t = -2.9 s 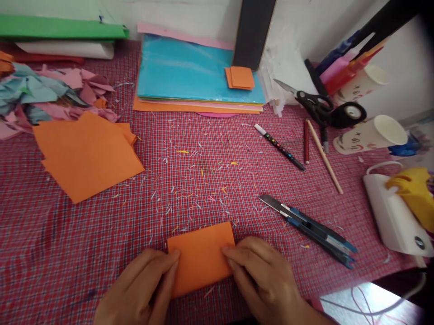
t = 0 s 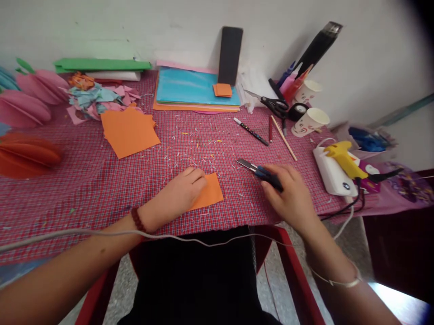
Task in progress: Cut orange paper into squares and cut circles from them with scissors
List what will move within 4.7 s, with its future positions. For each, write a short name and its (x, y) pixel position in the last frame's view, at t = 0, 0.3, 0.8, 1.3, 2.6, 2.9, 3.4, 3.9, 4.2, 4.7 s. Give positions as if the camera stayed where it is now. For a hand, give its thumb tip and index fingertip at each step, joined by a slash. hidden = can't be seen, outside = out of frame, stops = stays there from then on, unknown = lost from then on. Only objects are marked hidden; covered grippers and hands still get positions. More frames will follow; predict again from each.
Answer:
folded orange paper: (207, 191) (205, 192) (208, 191) (207, 192) (205, 194) (200, 197) (203, 198) (203, 197) (203, 198) (203, 191)
blue and black utility knife: (269, 177) (263, 183) (255, 196) (241, 193) (237, 206) (237, 205) (233, 208) (224, 210) (219, 214) (268, 181)
left hand: (199, 188)/(203, 190) (199, 187)/(202, 190) (201, 185)/(205, 186) (200, 189)/(215, 184) (204, 184)/(211, 178) (210, 181)/(200, 184) (210, 181)/(199, 184) (209, 181)/(199, 185) (208, 182)/(199, 186) (200, 191)/(202, 169)
right hand: (260, 183)/(257, 168) (270, 192)/(264, 177) (272, 196)/(260, 185) (257, 194)/(244, 185) (252, 208)/(237, 197) (247, 208)/(236, 195) (241, 212)/(230, 198) (231, 213)/(222, 201) (232, 220)/(221, 207) (273, 190)/(271, 173)

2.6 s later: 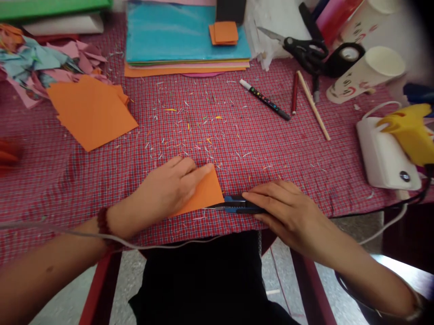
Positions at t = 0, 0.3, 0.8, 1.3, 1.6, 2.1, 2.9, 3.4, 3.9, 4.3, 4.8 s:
folded orange paper: (200, 191) (195, 195) (198, 195) (198, 195) (198, 196) (196, 190) (160, 190) (97, 118) hidden hidden hidden
stack of orange paper sheets: (93, 111) (93, 111) (93, 111) (93, 111) (93, 111) (93, 111) (93, 111) (98, 118) (104, 121) (161, 127) (160, 122)
blue and black utility knife: (241, 205) (241, 204) (234, 209) (223, 212) (216, 217) (285, 172) (293, 177) stops
left hand: (198, 179)/(208, 169) (206, 175)/(195, 177) (206, 175)/(194, 177) (205, 175)/(193, 178) (204, 176)/(193, 180) (193, 190)/(194, 160) (144, 182)/(142, 133) unknown
right hand: (260, 211)/(242, 196) (254, 211)/(240, 194) (246, 215)/(231, 198) (233, 218)/(220, 203) (234, 226)/(219, 210) (292, 184)/(291, 162) (175, 175)/(177, 164) (116, 109)/(115, 107) (113, 124)/(116, 60) (175, 132)/(178, 97) (182, 139)/(174, 94)

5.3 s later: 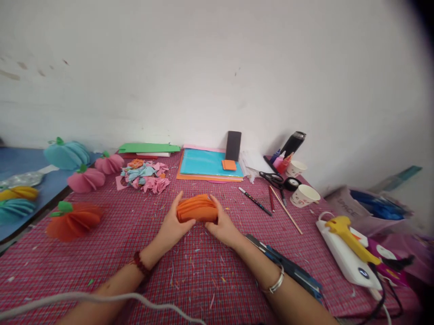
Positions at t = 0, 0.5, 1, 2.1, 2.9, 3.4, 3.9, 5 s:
stack of orange paper sheets: (197, 209) (199, 215) (199, 212) (199, 211) (192, 185) (205, 154) (224, 199) outside
left hand: (195, 218)/(181, 192) (194, 219)/(193, 198) (198, 222)/(183, 190) (192, 216)/(191, 195) (184, 185)/(181, 186) (203, 152)/(203, 155) (221, 207)/(216, 202) outside
right hand: (208, 221)/(213, 193) (213, 219)/(214, 192) (208, 221)/(213, 193) (209, 216)/(205, 207) (216, 207)/(214, 207) (208, 215)/(208, 214) (226, 209)/(225, 200) outside

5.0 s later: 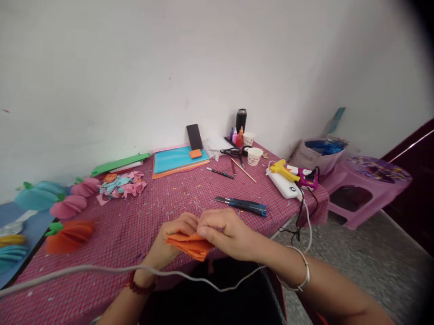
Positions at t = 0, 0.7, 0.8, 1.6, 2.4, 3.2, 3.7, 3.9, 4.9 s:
stack of orange paper sheets: (190, 245) (186, 245) (186, 245) (180, 259) (183, 243) (184, 241) (185, 227) (178, 212) (169, 156)
left hand: (195, 240)/(195, 242) (186, 242)/(191, 240) (185, 246)/(191, 243) (184, 259)/(186, 256) (188, 250)/(189, 240) (189, 248)/(189, 248) (185, 226)/(186, 226) (171, 212)/(170, 214) (187, 172)/(186, 194)
right hand: (197, 231)/(203, 245) (200, 238)/(198, 246) (202, 236)/(197, 245) (194, 263)/(197, 273) (190, 246)/(187, 244) (191, 239)/(196, 248) (190, 223)/(190, 220) (185, 201)/(190, 204) (196, 178)/(184, 187)

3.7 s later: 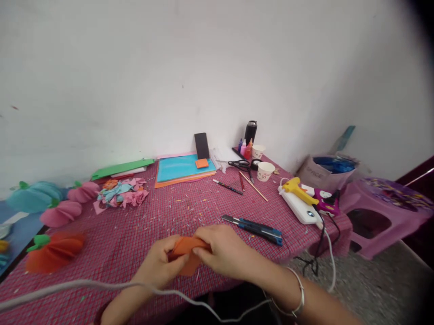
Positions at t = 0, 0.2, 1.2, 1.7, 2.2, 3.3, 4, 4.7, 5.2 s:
stack of orange paper sheets: (189, 252) (181, 232) (175, 165) stops
black smartphone: (201, 145) (201, 145) (201, 145) (201, 145) (202, 146) (160, 204) (170, 205) (175, 210) (175, 212)
left hand: (189, 254)/(190, 253) (175, 233)/(172, 235) (194, 186)/(192, 211) (181, 147)/(182, 148) (200, 144)/(201, 145) (146, 202)/(164, 194) (162, 201)/(180, 199) (165, 206)/(179, 202) (163, 206)/(181, 204)
right hand: (196, 252)/(197, 247) (191, 221)/(197, 224) (204, 193)/(190, 202) (197, 197)/(189, 205) (194, 203)/(187, 216) (176, 207)/(172, 196) (184, 206)/(178, 198) (188, 212)/(178, 197) (180, 193)/(181, 167)

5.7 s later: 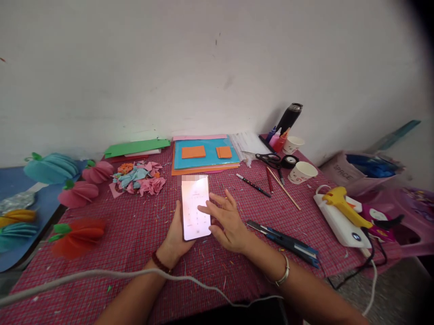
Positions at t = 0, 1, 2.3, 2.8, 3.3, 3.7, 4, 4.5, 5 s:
left hand: (184, 202)/(201, 198) (181, 200)/(200, 197) (183, 199)/(206, 202) (183, 201)/(204, 201) (185, 201)/(208, 205) (186, 200)/(208, 203) stops
right hand: (209, 226)/(204, 203) (204, 234)/(200, 237) (224, 202)/(224, 210) (211, 206)/(209, 207) (212, 208)/(212, 210) stops

